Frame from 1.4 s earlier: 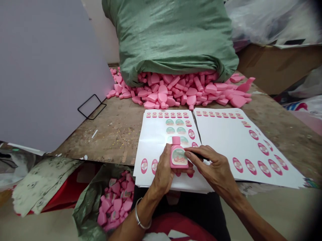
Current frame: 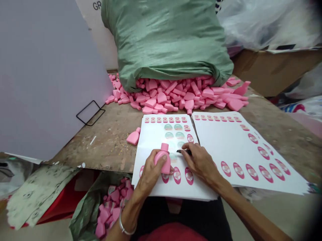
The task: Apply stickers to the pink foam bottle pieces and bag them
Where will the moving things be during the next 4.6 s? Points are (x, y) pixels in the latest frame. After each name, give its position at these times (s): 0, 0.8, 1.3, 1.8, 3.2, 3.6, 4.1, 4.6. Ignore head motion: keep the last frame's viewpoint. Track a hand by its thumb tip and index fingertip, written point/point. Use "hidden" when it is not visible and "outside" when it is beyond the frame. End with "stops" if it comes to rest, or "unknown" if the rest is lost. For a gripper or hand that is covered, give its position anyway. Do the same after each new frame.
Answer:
thin black sticker-lifting tool: (184, 151) (196, 152) (180, 159) (178, 150) (181, 150) (179, 145) (179, 144) (188, 144)
pink foam bottle: (163, 160) (163, 161) (164, 160) (168, 165) (124, 146) stops
pink foam bottle: hidden hidden hidden hidden (162, 160) (164, 150) stops
green dome-shaped sticker: (173, 158) (178, 152) (164, 163) (167, 167) hidden hidden hidden hidden
left hand: (168, 154)/(167, 154) (157, 154)/(163, 154) (150, 150)/(165, 151) (171, 167)/(170, 158) (166, 153)/(166, 154) (166, 144)/(167, 143) (166, 144)/(167, 143) (161, 142)/(165, 142)
right hand: (182, 150)/(182, 149) (181, 153)/(186, 153) (171, 160)/(169, 156) (167, 154)/(170, 141) (180, 149)/(180, 150) (177, 143)/(179, 147) (179, 143)/(180, 146) (179, 142)/(183, 144)

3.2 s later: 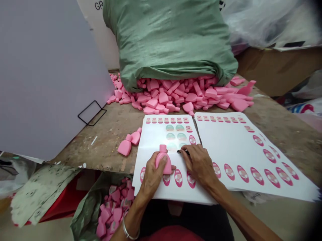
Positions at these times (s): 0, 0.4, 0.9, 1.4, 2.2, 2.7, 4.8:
thin black sticker-lifting tool: (183, 151) (181, 146) (181, 145) (190, 146) (181, 151) (180, 150) (175, 150)
pink foam bottle: (164, 161) (165, 151) (165, 152) (163, 150) (164, 151) (164, 151) (165, 158)
green dome-shaped sticker: (173, 147) (173, 147) (173, 147) (174, 145) (165, 155) (165, 153) (165, 160)
left hand: (168, 155)/(168, 155) (168, 145)/(169, 144) (167, 146)/(168, 144) (162, 143)/(167, 143) unknown
right hand: (182, 150)/(182, 151) (179, 144)/(181, 148) (181, 144)/(182, 147) (180, 143)/(185, 145) (172, 151)/(170, 148) (171, 149)/(170, 148) (167, 151)/(171, 156)

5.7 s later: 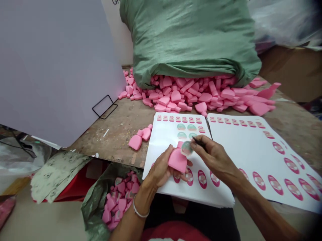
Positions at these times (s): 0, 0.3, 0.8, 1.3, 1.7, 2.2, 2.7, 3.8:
thin black sticker-lifting tool: (199, 143) (197, 155) (196, 155) (196, 154) (193, 156) (209, 138) (214, 113) (209, 142)
pink foam bottle: (178, 159) (178, 155) (179, 154) (179, 155) (178, 154) (178, 155) (149, 143) (138, 138)
green dome-shaped sticker: (187, 148) (182, 157) (180, 158) (181, 159) (181, 159) (179, 156) (149, 142) hidden
left hand: (173, 144)/(188, 153) (171, 142)/(185, 147) (171, 141)/(185, 147) (181, 148)/(185, 150) (181, 157)/(185, 149) (186, 159)/(186, 149) (154, 136)/(154, 138) (197, 140)/(195, 144)
right hand: (191, 143)/(191, 145) (184, 155)/(187, 154) (183, 153)/(187, 153) (183, 154)/(186, 154) (184, 156)/(185, 154) (187, 146)/(204, 122) (204, 114)/(209, 114) (208, 143)/(208, 144)

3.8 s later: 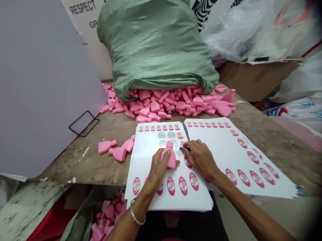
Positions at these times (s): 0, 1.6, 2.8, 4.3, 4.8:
thin black sticker-lifting tool: (185, 148) (183, 155) hidden (183, 139) (183, 139)
pink foam bottle: (169, 157) (166, 156) (105, 166) stops
pink foam bottle: hidden hidden (158, 111) (168, 145) (166, 143)
left hand: (171, 149)/(171, 152) (154, 148)/(169, 148) (130, 146)/(124, 134) (173, 138)/(171, 142) (168, 136)/(169, 139)
right hand: (184, 149)/(185, 149) (173, 154)/(171, 153) unknown

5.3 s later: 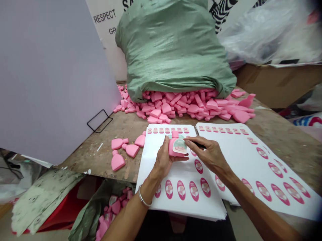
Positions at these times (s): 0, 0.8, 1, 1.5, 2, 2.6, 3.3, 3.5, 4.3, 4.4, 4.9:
thin black sticker-lifting tool: (196, 143) (193, 144) (197, 141) (173, 120) (185, 132) (181, 145) (181, 144) (181, 144) (181, 146) (180, 146) (181, 140)
pink foam bottle: (177, 146) (176, 147) (176, 148) (132, 140) (127, 157) stops
pink foam bottle: hidden hidden hidden hidden (168, 144) (165, 149) stops
green dome-shaped sticker: (172, 145) (172, 145) (172, 145) (172, 145) (172, 145) (172, 145) (172, 145) (171, 145) (165, 148) stops
left hand: (168, 135)/(182, 141) (181, 144)/(183, 142) (185, 151)/(184, 145) (139, 147)/(134, 138) (171, 146)/(173, 143) (169, 145)/(167, 145) (169, 144)/(167, 145) (167, 143)/(166, 145) (156, 137)/(168, 141) (156, 137)/(168, 141) (171, 150)/(170, 143)
right hand: (186, 143)/(183, 141) (184, 143)/(181, 142) (185, 143)/(186, 138) (170, 124)/(174, 121) (177, 136)/(179, 140) (179, 144)/(181, 146) (177, 144)/(180, 145) (176, 144)/(180, 145) (171, 145)/(169, 144) (170, 144)/(169, 144) (168, 146)/(172, 137)

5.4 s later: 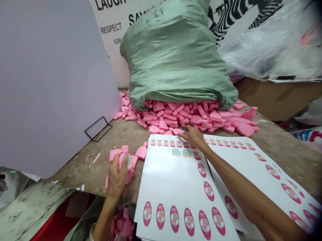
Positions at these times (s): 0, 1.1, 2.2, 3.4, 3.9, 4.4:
thin black sticker-lifting tool: (184, 129) (195, 146) (204, 147) (193, 152) (165, 126) (184, 145)
pink foam bottle: hidden (183, 155) (182, 153) (184, 160) (134, 156) (133, 158)
pink foam bottle: hidden hidden hidden hidden (154, 129) (159, 146)
green dome-shaped sticker: (187, 153) (187, 153) (188, 150) (184, 161) hidden hidden
right hand: (179, 134)/(185, 128) (194, 145)/(194, 146) (194, 146)/(192, 146) (183, 154)/(183, 143) (160, 126)/(167, 128) (175, 145)/(175, 145)

